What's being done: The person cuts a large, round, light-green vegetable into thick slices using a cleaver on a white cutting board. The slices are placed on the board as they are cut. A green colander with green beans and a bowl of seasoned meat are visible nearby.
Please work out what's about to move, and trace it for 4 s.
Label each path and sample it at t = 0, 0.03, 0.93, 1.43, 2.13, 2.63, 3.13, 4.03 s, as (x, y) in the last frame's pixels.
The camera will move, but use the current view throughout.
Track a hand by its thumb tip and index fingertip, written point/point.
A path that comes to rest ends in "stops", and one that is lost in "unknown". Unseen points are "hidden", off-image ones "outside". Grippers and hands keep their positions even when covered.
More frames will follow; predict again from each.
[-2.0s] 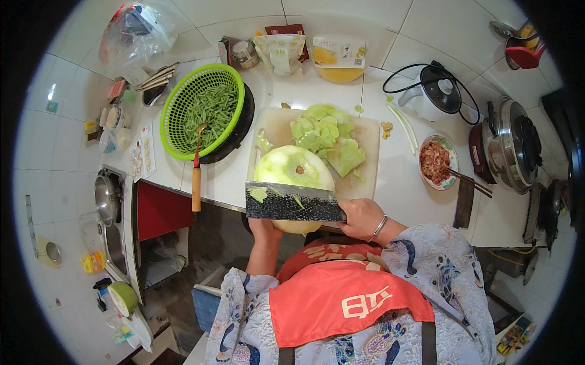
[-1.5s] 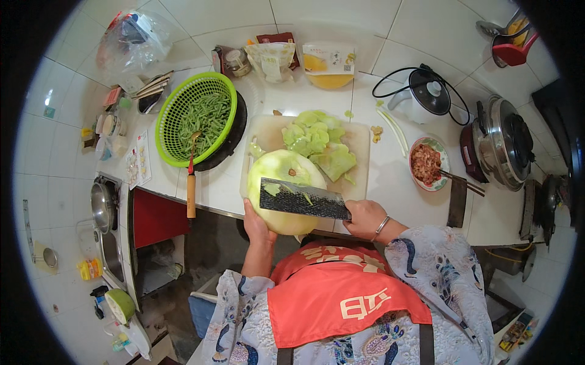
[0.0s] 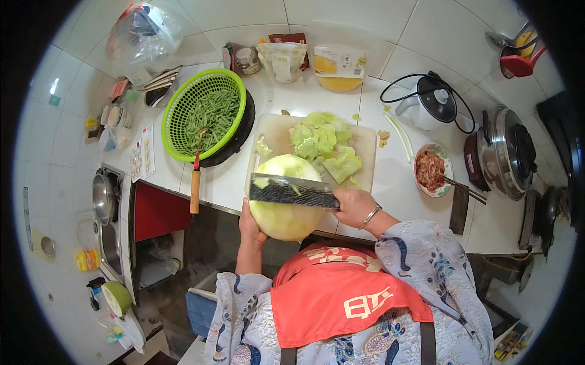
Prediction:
black hammered cleaver: (295, 192) (292, 193) (305, 184) (301, 185) (297, 193) (319, 168) (344, 166) (344, 166)
large peeled light-green gourd: (286, 199) (287, 199) (294, 198) (294, 200) (294, 200) (294, 202) (293, 196) (282, 176)
left hand: (246, 200)/(259, 194) (247, 200)/(259, 194) (252, 204)/(268, 194) (253, 206)/(269, 196) (254, 211)/(268, 201) (254, 212)/(269, 201) (250, 203)/(266, 195) (246, 170)/(248, 166)
right hand: (336, 207)/(339, 201) (334, 209)/(337, 203) (343, 199)/(347, 195) (342, 196)/(343, 192) (342, 200)/(346, 196) (352, 189)/(353, 186) (365, 199)/(372, 199) (378, 195)/(383, 192)

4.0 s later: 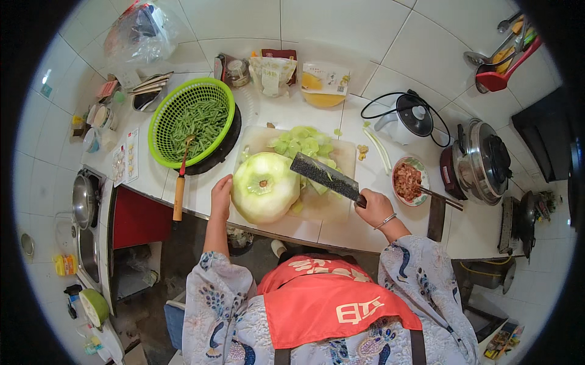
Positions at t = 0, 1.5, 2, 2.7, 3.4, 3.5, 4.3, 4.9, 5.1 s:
black hammered cleaver: (326, 177) (322, 168) (290, 177) (279, 185) (275, 184) (273, 183) (272, 184) (277, 187) (281, 191)
left hand: (231, 179)/(232, 175) (272, 218)/(272, 207) (240, 215)/(238, 206) (236, 145)/(238, 135) (253, 148)/(257, 136) (251, 149)/(256, 137) (250, 153)/(257, 144) (256, 154)/(262, 139) (262, 163)/(269, 146)
right hand: (359, 204)/(364, 202) (342, 198)/(345, 200) (321, 204)/(329, 200) (308, 208)/(319, 204) (303, 202)/(313, 200) (301, 201)/(311, 198) (302, 204)/(307, 202) stops

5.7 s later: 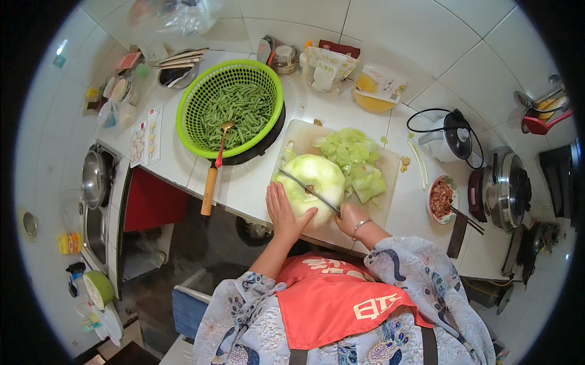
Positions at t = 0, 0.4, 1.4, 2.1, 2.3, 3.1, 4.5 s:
black hammered cleaver: (311, 192) (339, 208) (306, 178) (311, 181) (311, 181) (359, 161) (362, 183)
large peeled light-green gourd: (310, 190) (312, 190) (308, 188) (318, 183) (324, 179) (324, 179) (336, 195)
peeled light-green gourd half: hidden hidden hidden (302, 201) (299, 205) (266, 179) (263, 183)
left hand: (312, 210)/(279, 183) (312, 209)/(279, 181) (293, 205)/(269, 192) (272, 194)/(280, 199) (269, 197)/(281, 195) (255, 188)/(243, 181) (339, 223)/(334, 214)
right hand: (337, 215)/(341, 214) (364, 234)/(370, 232) (339, 204)/(341, 201) (340, 208)/(344, 203) (339, 210)/(344, 206) (353, 203)/(363, 203) (384, 207)/(391, 204)

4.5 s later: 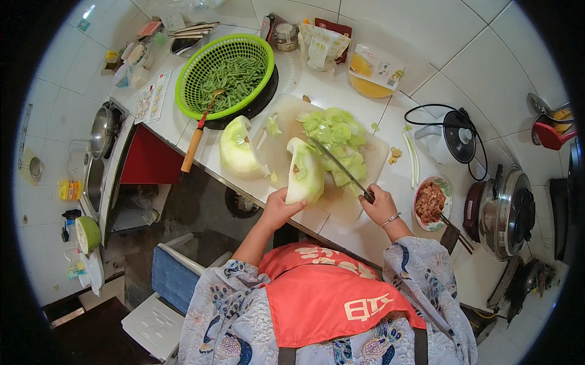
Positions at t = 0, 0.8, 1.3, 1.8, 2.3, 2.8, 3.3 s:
black hammered cleaver: (340, 167) (335, 145) (330, 145) (327, 143) (332, 154) stops
left hand: (304, 203)/(303, 194) (300, 202)/(300, 195) (299, 201)/(299, 194) (301, 200)/(299, 193) (300, 201)/(298, 195) (301, 204)/(298, 197) (292, 206)/(285, 186)
right hand: (360, 197)/(369, 196) (353, 171)/(362, 176) (353, 170)/(361, 175) (353, 168)/(360, 171) (359, 175)/(367, 178) stops

